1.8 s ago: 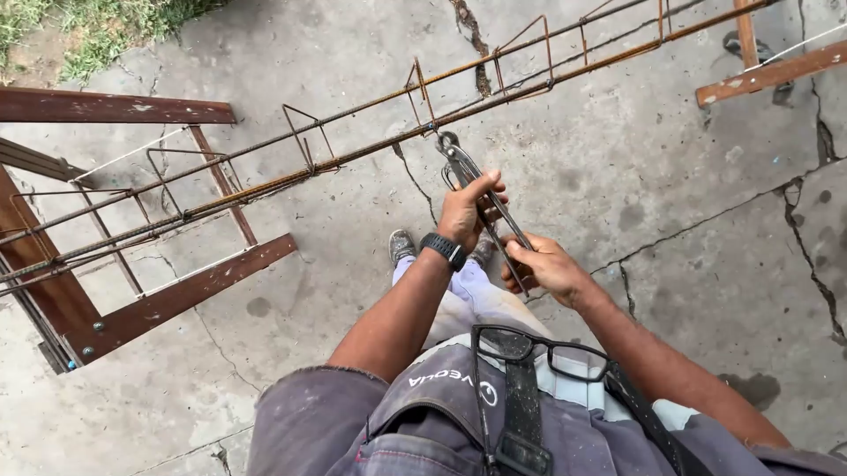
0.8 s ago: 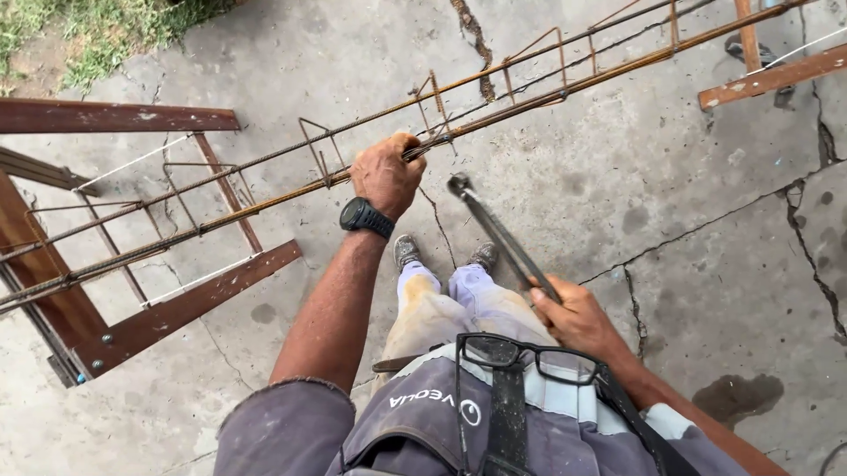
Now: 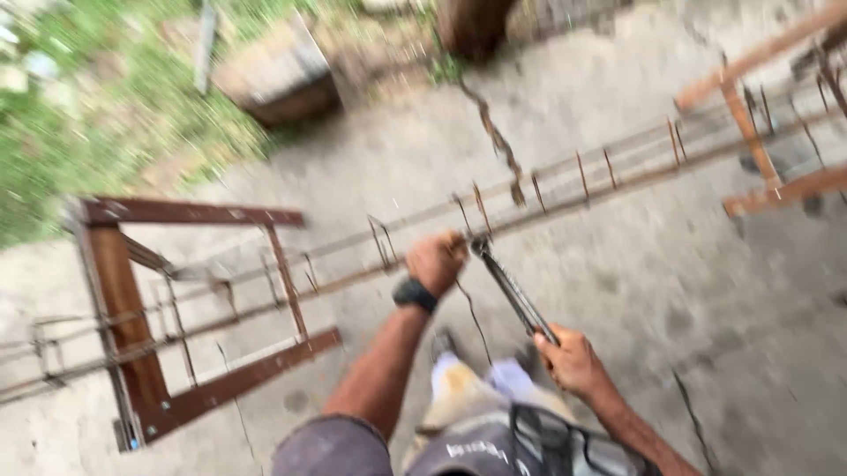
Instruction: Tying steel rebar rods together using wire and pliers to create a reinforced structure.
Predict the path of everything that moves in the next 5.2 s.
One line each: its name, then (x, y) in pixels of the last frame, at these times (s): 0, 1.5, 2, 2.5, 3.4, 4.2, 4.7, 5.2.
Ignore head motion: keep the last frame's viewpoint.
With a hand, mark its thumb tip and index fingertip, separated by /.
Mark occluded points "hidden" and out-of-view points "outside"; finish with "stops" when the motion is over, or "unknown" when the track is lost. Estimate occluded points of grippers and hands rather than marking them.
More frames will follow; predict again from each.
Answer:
steel end-cutting pliers: (513, 291) (581, 323) (579, 333) (613, 321) (675, 275) (715, 262) (717, 260) (657, 279)
small coil of tie wire: hidden (529, 319) (491, 322) (532, 347) (593, 309) (666, 285) (623, 293) (589, 312)
left hand: (461, 248)/(461, 246) (531, 337)/(514, 349) (505, 342)/(489, 347) (512, 374)/(528, 392) (585, 303)/(558, 350) (640, 315)/(641, 325) (605, 307)/(606, 310) (581, 325)/(575, 336)
right hand: (537, 338)/(541, 352) (556, 311)/(551, 312) (541, 331)/(549, 326) (588, 293)/(596, 298) (657, 246)/(653, 263) (688, 236)/(692, 240) (693, 238)/(691, 243) (633, 259)/(637, 258)

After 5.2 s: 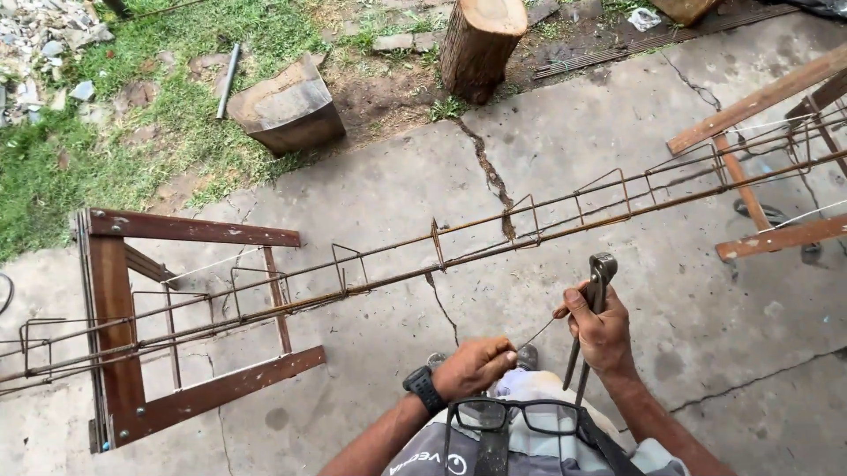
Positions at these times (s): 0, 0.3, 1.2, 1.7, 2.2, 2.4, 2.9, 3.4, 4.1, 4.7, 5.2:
steel end-cutting pliers: (590, 315) (584, 318) (579, 325) (576, 325) (573, 324) (574, 324) (575, 329) (572, 343) (614, 335) (734, 233) (678, 198)
small coil of tie wire: (525, 342) (522, 344) (512, 353) (510, 351) (508, 349) (509, 349) (511, 351) (511, 358) (504, 329) (594, 241) (631, 218)
long rusty rebar cage: (438, 251) (438, 251) (438, 251) (438, 251) (438, 251) (438, 251) (438, 251) (438, 251) (438, 251) (438, 251) (515, 233)
left hand: (515, 354)/(512, 365) (512, 357)/(511, 361) (502, 363)/(500, 368) (499, 362)/(495, 365) (498, 359)/(493, 362) (498, 360)/(494, 361) (500, 362)/(497, 363) (508, 360)/(513, 358) (495, 341)/(502, 341) (598, 244)/(601, 239) (621, 231)/(623, 225)
right hand: (568, 294)/(574, 293) (564, 297)/(568, 299) (554, 307)/(555, 306) (550, 308)/(552, 307) (547, 307)/(550, 306) (546, 308)/(551, 305) (549, 310)/(554, 307) (545, 318)/(549, 328) (583, 311)/(584, 319) (703, 220)/(701, 222) (651, 189)/(642, 186)

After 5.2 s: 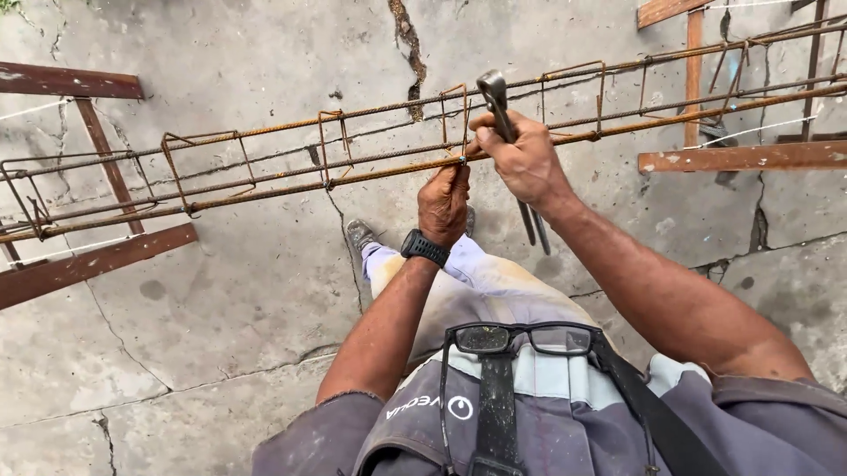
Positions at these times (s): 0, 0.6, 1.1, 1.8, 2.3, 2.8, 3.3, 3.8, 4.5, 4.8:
steel end-cutting pliers: (511, 152) (501, 144) (501, 179) (534, 192) (514, 186) (507, 188) (506, 186) (499, 194) (495, 195) (491, 192)
small coil of tie wire: (463, 161) (459, 159) (389, 221) (386, 220) (387, 222) (388, 224) (389, 227) (391, 231) (392, 240) (451, 186)
left hand: (461, 170)/(468, 161) (460, 166)/(465, 154) (463, 167)/(457, 178) (467, 168)/(459, 173) (467, 165)/(458, 174) (467, 166)/(460, 173) (466, 167)/(457, 180) (465, 170)/(457, 184) (456, 174)/(452, 193) (459, 180)/(461, 193)
right hand: (480, 132)/(470, 125) (472, 119)/(465, 131) (475, 176)/(473, 170) (490, 172)/(486, 165) (479, 160)/(487, 153) (475, 154)/(478, 145) (471, 162)/(464, 157) (465, 152)/(469, 150) (445, 172)/(457, 157) (448, 173)/(459, 161)

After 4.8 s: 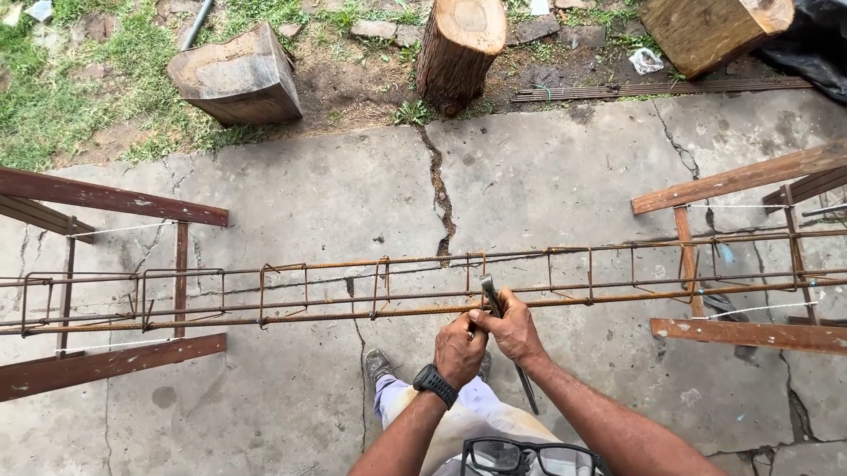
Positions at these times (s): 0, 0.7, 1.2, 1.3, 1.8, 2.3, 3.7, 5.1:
steel end-cutting pliers: (506, 333) (509, 331) (505, 334) (505, 334) (507, 338) (503, 342) (514, 335) (522, 407)
small coil of tie wire: (471, 324) (472, 320) hidden hidden hidden hidden (417, 366) (420, 360)
left hand: (478, 319)/(479, 331) (480, 327)/(478, 327) (479, 324)/(470, 323) (481, 318)/(469, 318) (488, 316)/(476, 316) (479, 311)/(464, 310) (481, 309)/(480, 318) (466, 332)/(470, 325)
right hand: (469, 313)/(479, 304) (474, 301)/(480, 306) (471, 302)/(477, 304) (477, 304)/(477, 306) (477, 305)/(479, 306) (478, 304)/(476, 302) (480, 305)/(482, 303) (521, 425)/(512, 439)

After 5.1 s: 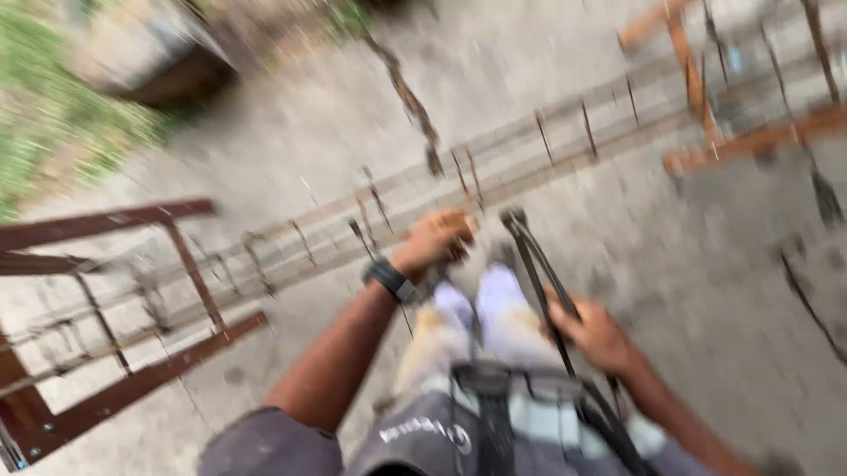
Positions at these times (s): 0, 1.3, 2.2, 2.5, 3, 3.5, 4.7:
steel end-cutting pliers: (547, 284) (515, 278) (505, 252) (511, 248) stops
small coil of tie wire: (434, 275) (437, 286) hidden hidden hidden (531, 256) (518, 239)
left hand: (470, 234)/(473, 225) (477, 233)/(482, 224) (535, 232)/(510, 246) (529, 221)/(518, 234) (506, 205)/(513, 235) (528, 214)/(517, 227) (539, 240)/(522, 248)
right hand: (549, 301)/(544, 316) (519, 294)/(507, 286) (520, 292)/(530, 289) (524, 292)/(538, 277) (537, 300)/(530, 290) (526, 298)/(523, 291) (553, 305)/(554, 280)

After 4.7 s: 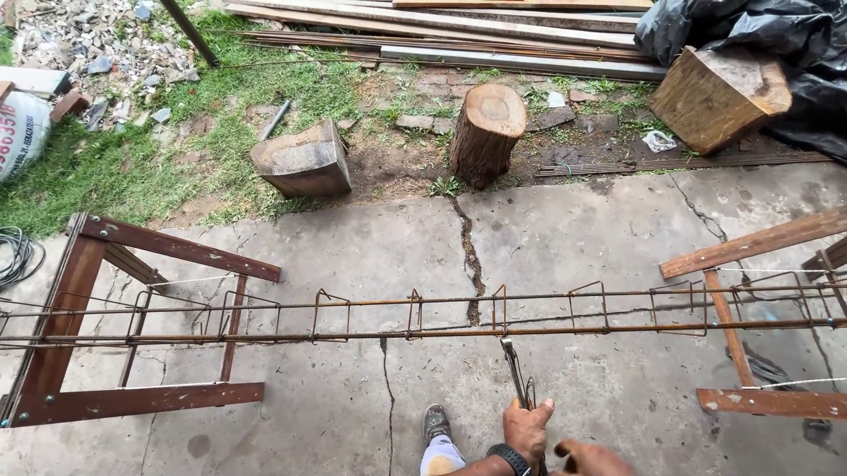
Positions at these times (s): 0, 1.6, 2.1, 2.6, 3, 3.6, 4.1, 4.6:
steel end-cutting pliers: (521, 394) (525, 412) (514, 416) (516, 415) (521, 413) (523, 405) stops
left hand: (549, 398)/(532, 403) (549, 402)/(535, 410) (539, 407)/(529, 413) (542, 407)/(530, 400) (548, 406)/(509, 401) (549, 401)/(535, 412) (559, 405)/(547, 418) (546, 398)/(544, 422)

